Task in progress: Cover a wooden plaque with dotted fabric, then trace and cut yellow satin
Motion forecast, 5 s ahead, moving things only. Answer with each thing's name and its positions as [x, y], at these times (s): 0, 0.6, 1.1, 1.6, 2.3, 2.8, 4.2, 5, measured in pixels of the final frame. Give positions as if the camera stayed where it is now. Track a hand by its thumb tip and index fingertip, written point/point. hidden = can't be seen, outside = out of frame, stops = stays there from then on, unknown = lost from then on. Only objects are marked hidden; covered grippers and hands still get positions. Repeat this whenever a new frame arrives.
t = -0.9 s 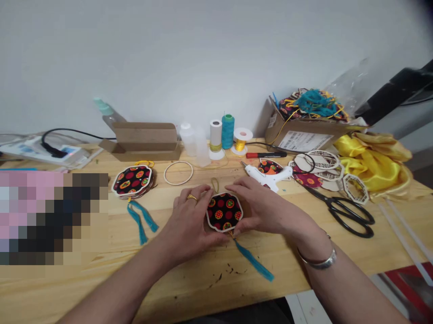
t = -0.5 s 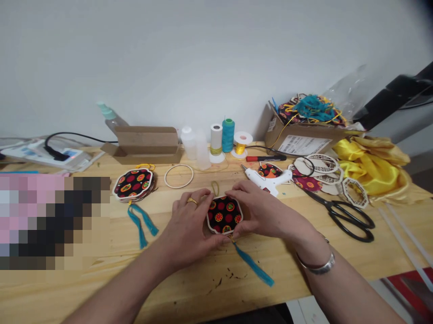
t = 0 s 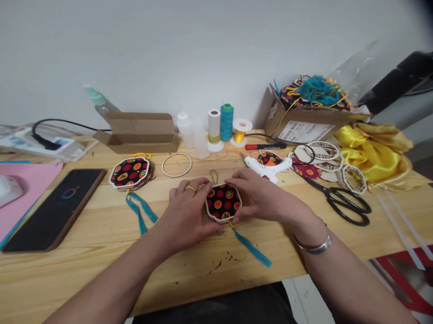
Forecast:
dotted fabric plaque with teal tassel: [223, 202] [223, 203] [223, 204] [223, 204] [223, 205] [224, 203] [225, 204] [210, 176]
left hand: [221, 225]/[214, 186] [226, 221]/[215, 188] [224, 220]/[217, 192] [224, 218]/[217, 191] [227, 220]/[216, 190] [225, 217]/[215, 191] [225, 219]/[216, 190] [201, 160]/[198, 152]
right hand: [232, 219]/[223, 189] [233, 219]/[223, 191] [231, 220]/[224, 193] [232, 221]/[222, 191] [231, 220]/[220, 191] [233, 187]/[234, 196] [227, 189]/[230, 194] [219, 159]/[218, 168]

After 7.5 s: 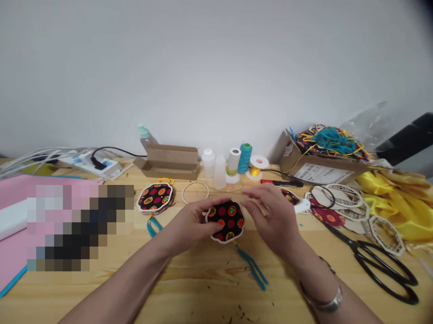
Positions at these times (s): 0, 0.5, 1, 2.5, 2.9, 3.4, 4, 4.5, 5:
left hand: [225, 227]/[231, 199] [225, 223]/[231, 198] [224, 222]/[228, 196] [228, 222]/[229, 196] [226, 220]/[228, 194] [226, 216]/[227, 192] [227, 219]/[229, 195] stops
right hand: [244, 199]/[240, 196] [228, 223]/[228, 224] [242, 204]/[239, 208] [232, 215]/[231, 220] [246, 205]/[243, 214] [244, 206]/[240, 210] [241, 210]/[240, 215] [239, 208]/[239, 216] [293, 269]/[304, 273]

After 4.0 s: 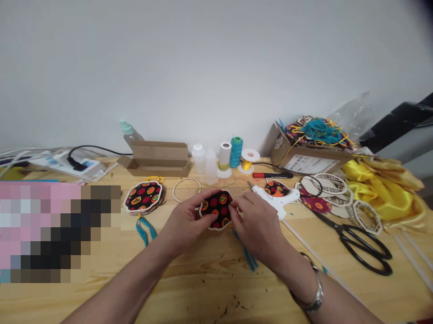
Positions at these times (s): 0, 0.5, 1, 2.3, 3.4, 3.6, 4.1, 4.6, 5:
dotted fabric plaque with teal tassel: [217, 210] [217, 209] [218, 210] [223, 220] [215, 205] [215, 205] [221, 213] [224, 218] [220, 209]
left hand: [219, 214]/[220, 190] [218, 213]/[220, 188] [220, 214]/[219, 189] [223, 225]/[228, 196] [219, 209]/[213, 183] [219, 209]/[213, 182] [222, 215]/[219, 188] [225, 221]/[226, 193] [222, 213]/[218, 186]
right hand: [233, 205]/[232, 210] [230, 203]/[230, 210] [281, 260]/[292, 261] [232, 204]/[230, 206] [244, 298]/[252, 310] [230, 239]/[228, 249] [235, 199]/[230, 199] [235, 197]/[232, 202] [248, 192]/[249, 202]

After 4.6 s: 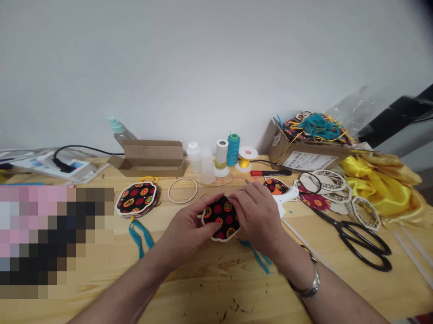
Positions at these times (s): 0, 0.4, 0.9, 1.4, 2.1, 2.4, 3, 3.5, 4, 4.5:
dotted fabric plaque with teal tassel: [221, 219] [217, 210] [212, 206] [221, 216] [222, 219] [225, 219] [228, 239] [230, 245] [228, 239] [211, 206]
left hand: [223, 222]/[223, 193] [219, 214]/[214, 186] [216, 209]/[210, 183] [222, 220]/[222, 191] [222, 225]/[223, 190] [223, 225]/[217, 188] [221, 240]/[220, 188] [221, 250]/[236, 245] [219, 244]/[238, 231] [211, 210]/[215, 193]
right hand: [232, 197]/[229, 202] [246, 191]/[247, 202] [228, 204]/[225, 199] [227, 195]/[221, 199] [226, 196]/[231, 205] [229, 197]/[234, 205] [225, 218]/[231, 226] [225, 224]/[231, 230] [224, 214]/[224, 219] [221, 217]/[217, 221]

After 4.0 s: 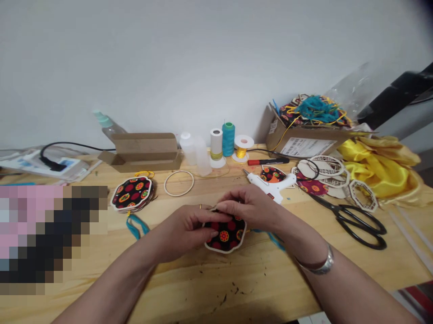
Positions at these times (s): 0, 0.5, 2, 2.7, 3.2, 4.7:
dotted fabric plaque with teal tassel: [225, 229] [206, 197] stops
left hand: [216, 234]/[234, 220] [207, 201]/[210, 184] [207, 201]/[210, 186] stops
right hand: [219, 204]/[221, 209] [217, 208]/[213, 211] [232, 188]/[230, 196] [213, 208]/[214, 214] [248, 175]/[247, 186] [216, 206]/[216, 212]

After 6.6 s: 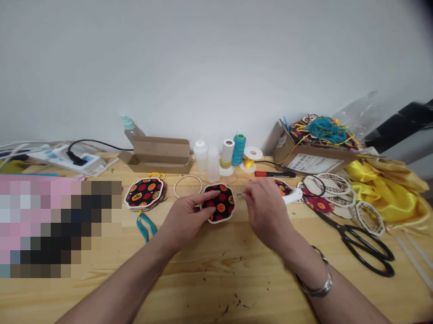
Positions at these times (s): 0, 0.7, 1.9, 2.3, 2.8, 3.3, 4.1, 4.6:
right hand: [247, 191]/[243, 199] [238, 235]/[232, 245] [254, 188]/[250, 194] [241, 200]/[240, 206] [233, 205]/[229, 207] [234, 203]/[230, 209] [237, 203]/[232, 206] [245, 190]/[247, 195]

